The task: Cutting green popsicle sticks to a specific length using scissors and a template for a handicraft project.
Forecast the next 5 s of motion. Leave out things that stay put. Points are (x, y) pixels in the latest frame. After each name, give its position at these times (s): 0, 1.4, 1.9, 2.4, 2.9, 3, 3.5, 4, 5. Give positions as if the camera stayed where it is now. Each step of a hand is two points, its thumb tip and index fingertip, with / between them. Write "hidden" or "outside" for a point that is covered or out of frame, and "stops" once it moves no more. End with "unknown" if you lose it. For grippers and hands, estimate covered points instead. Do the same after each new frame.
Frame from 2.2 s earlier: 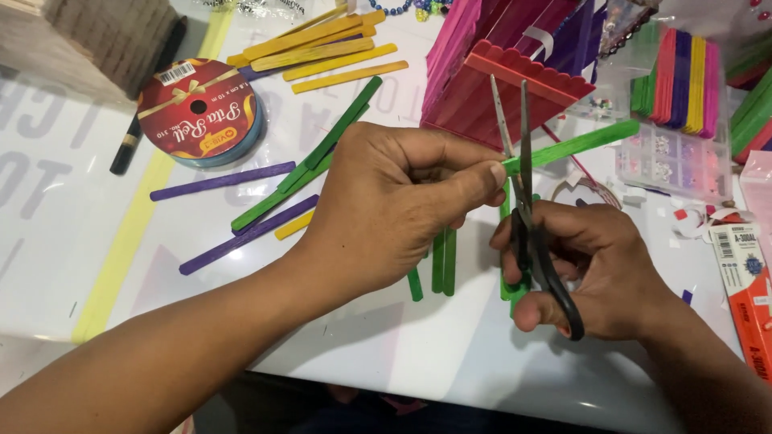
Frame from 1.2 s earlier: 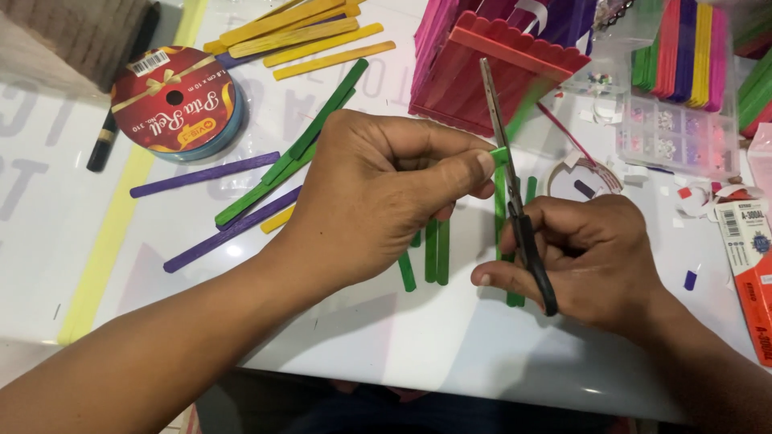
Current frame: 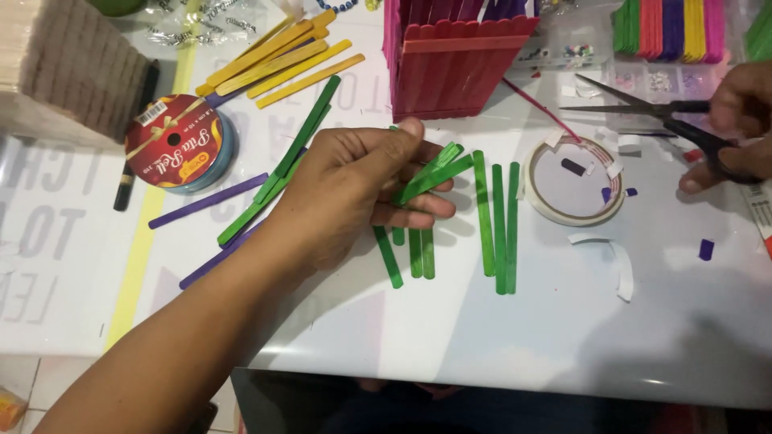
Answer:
black and red scissors: (669, 117) (628, 130) stops
short green template stick: (428, 175) (380, 113) (425, 153) (437, 176) (441, 193) (442, 195) (431, 168) (443, 187) (455, 199)
trimmed green popsicle stick: (440, 177) (449, 171) (462, 152) (446, 175) (443, 193) (444, 195) (434, 168) (445, 187) (459, 199)
left hand: (419, 123)/(447, 156) (377, 113)/(379, 95) (426, 159)/(426, 144) (429, 191)/(435, 169) (442, 194)/(444, 180) (444, 198)/(446, 182) (434, 169)/(433, 150) (443, 198)/(447, 174) (454, 216)/(453, 192)
right hand: (695, 183)/(731, 137) (449, 183)/(449, 178) (464, 146)/(473, 148) (445, 162)/(474, 120) (447, 165)/(457, 142) (450, 165)/(461, 142) (427, 237)/(436, 106) (429, 223)/(449, 128) (458, 201)/(469, 174)

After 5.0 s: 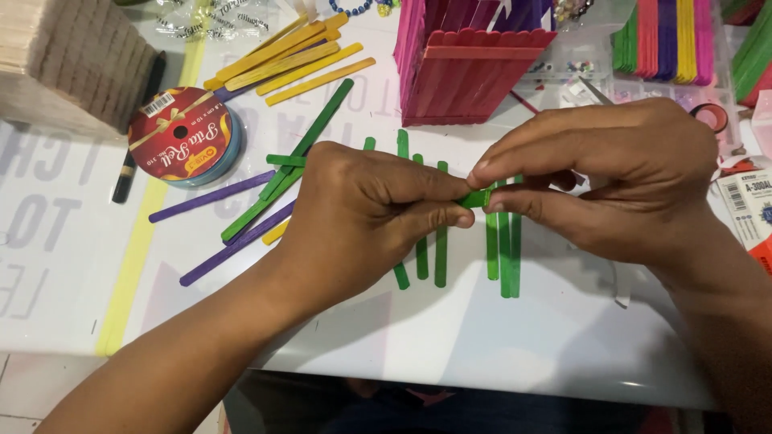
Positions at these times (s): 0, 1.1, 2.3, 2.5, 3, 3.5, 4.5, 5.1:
short green template stick: (474, 199) (453, 176) (474, 203) (473, 204) (477, 227) (481, 213) (477, 232) (474, 254)
trimmed green popsicle stick: (478, 199) (455, 176) (476, 203) (475, 204) (479, 227) (483, 213) (479, 232) (477, 254)
light green popsicle stick: (492, 229) (492, 229) (477, 225) (475, 226) (489, 246) (475, 249) (465, 271) (456, 289)
left hand: (473, 216)/(472, 192) (459, 188)/(457, 188) (473, 229)/(462, 225) (473, 224)/(462, 227) (481, 247)/(469, 241) (479, 236)/(470, 228) (477, 264)/(486, 250) (472, 280)/(482, 268)
right hand: (477, 201)/(489, 175) (495, 218)/(508, 143) (484, 191)/(521, 137) (482, 196)/(524, 144) (488, 209)/(509, 144) (491, 226)/(520, 168) (467, 242)/(492, 173) (499, 242)/(483, 200)

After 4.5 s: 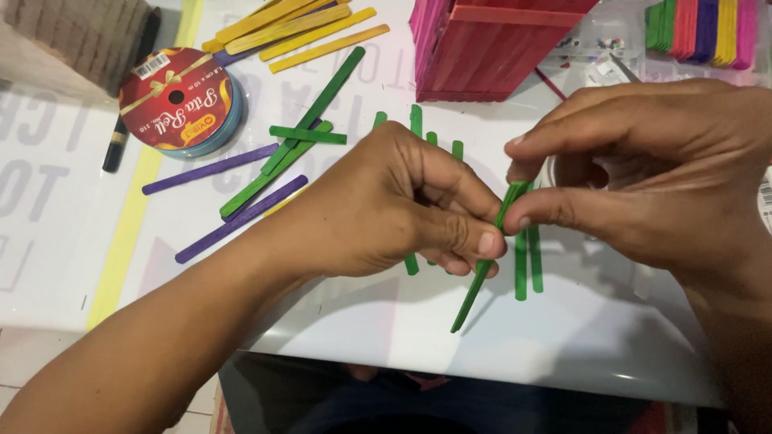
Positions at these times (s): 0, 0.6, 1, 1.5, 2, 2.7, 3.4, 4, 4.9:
short green template stick: (504, 215) (499, 239) (511, 253) (501, 211) (455, 110) (483, 189) (517, 183) (487, 234) (487, 209)
trimmed green popsicle stick: (507, 215) (501, 239) (512, 253) (502, 211) (456, 110) (486, 189) (520, 183) (490, 234) (490, 210)
light green popsicle stick: (489, 257) (477, 275) (497, 296) (501, 249) (470, 130) (546, 182) (547, 169) (518, 221) (511, 207)
left hand: (504, 249)/(511, 235) (496, 267)/(505, 254) (513, 282)/(532, 253) (515, 229)/(512, 209) (468, 118)/(460, 112) (503, 202)/(510, 182) (509, 197)/(504, 200) (510, 227)/(507, 236) (500, 215)/(488, 237)
right hand: (491, 225)/(524, 151) (525, 227)/(509, 180) (520, 236)/(517, 212) (495, 180)/(503, 158) (461, 173)/(481, 123) (517, 182)/(539, 174) (521, 190)/(523, 163) (516, 221)/(540, 210) (510, 216)/(522, 201)

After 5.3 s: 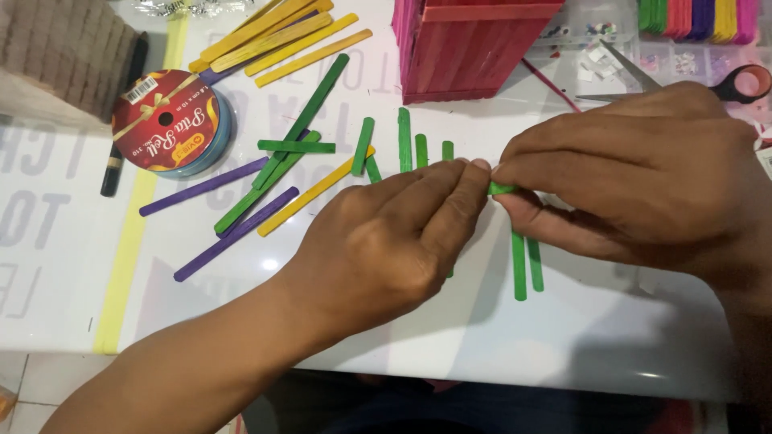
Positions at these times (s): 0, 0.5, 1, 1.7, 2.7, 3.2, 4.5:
short green template stick: (497, 188) (509, 184) (504, 172) (484, 203) (477, 238) (475, 227) (480, 238)
trimmed green popsicle stick: (499, 188) (512, 184) (507, 172) (487, 203) (478, 238) (476, 227) (481, 238)
light green popsicle stick: (503, 188) (547, 177) (536, 167) (520, 196) (469, 278) (455, 257) (458, 273)
left hand: (471, 200)/(480, 163) (468, 187)/(486, 166) (466, 179)/(481, 152) (486, 234)/(501, 175) (504, 240)/(490, 249) (501, 220)/(506, 215) (503, 243)/(506, 232)
right hand: (486, 191)/(516, 177) (496, 190)/(501, 172) (483, 167)/(501, 166) (509, 209)/(531, 174) (476, 198)/(474, 181) (497, 189)/(494, 176) (491, 207)/(491, 190)

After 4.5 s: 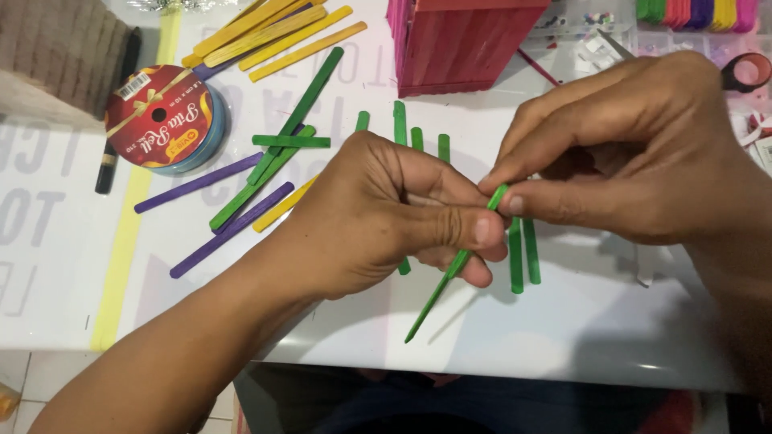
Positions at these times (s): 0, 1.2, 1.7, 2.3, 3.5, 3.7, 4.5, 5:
short green template stick: (478, 229) (469, 167) (472, 166) (473, 158) (467, 156) (468, 157) (472, 165) (477, 185)
trimmed green popsicle stick: (479, 229) (470, 167) (474, 166) (474, 158) (469, 155) (470, 157) (473, 165) (478, 185)
light green popsicle stick: (456, 264) (458, 203) (462, 196) (464, 188) (457, 190) (459, 191) (460, 197) (462, 214)
dark green popsicle stick: (515, 241) (515, 241) (515, 241) (519, 226) (505, 218) (500, 220) (504, 214) (510, 224)
left hand: (501, 233)/(504, 223) (477, 169)/(477, 163) (484, 169)/(484, 161) (483, 158)/(488, 152) (476, 157)/(480, 151) (475, 159)/(480, 152) (482, 168)/(487, 160) (486, 184)/(489, 179)
right hand: (489, 198)/(489, 181) (515, 227)/(519, 181) (502, 249)/(487, 149) (505, 265)/(508, 176) (504, 288)/(490, 164) (505, 287)/(479, 172) (505, 287)/(486, 169) (500, 244)/(474, 117)

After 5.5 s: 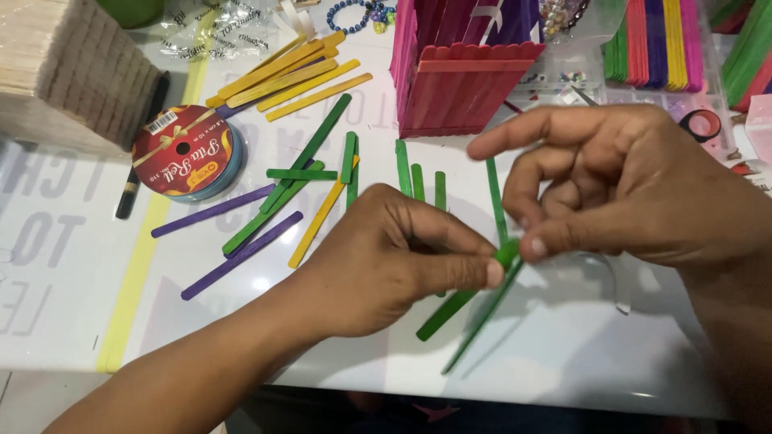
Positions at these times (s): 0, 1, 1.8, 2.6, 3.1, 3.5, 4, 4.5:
short green template stick: (485, 272) (475, 192) (481, 228) (479, 254) (493, 291) (495, 282) (495, 279) (480, 213)
trimmed green popsicle stick: (486, 272) (476, 192) (482, 228) (480, 254) (494, 291) (496, 282) (497, 279) (481, 213)
light green popsicle stick: (468, 291) (452, 238) (468, 249) (461, 285) (472, 319) (475, 310) (476, 311) (482, 232)
dark green popsicle stick: (485, 311) (458, 201) (456, 247) (457, 284) (468, 318) (472, 308) (472, 309) (480, 232)
left hand: (501, 276)/(501, 268) (470, 207)/(472, 200) (477, 219)/(488, 216) (487, 257)/(492, 261) (495, 306)/(512, 292) (501, 292)/(512, 289) (497, 292)/(523, 270) (488, 235)/(497, 210)
right hand: (519, 253)/(470, 163) (486, 178)/(500, 164) (493, 190)/(516, 187) (490, 231)/(499, 199) (513, 271)/(505, 251) (513, 263)/(512, 243) (511, 257)/(509, 244) (522, 166)/(471, 147)

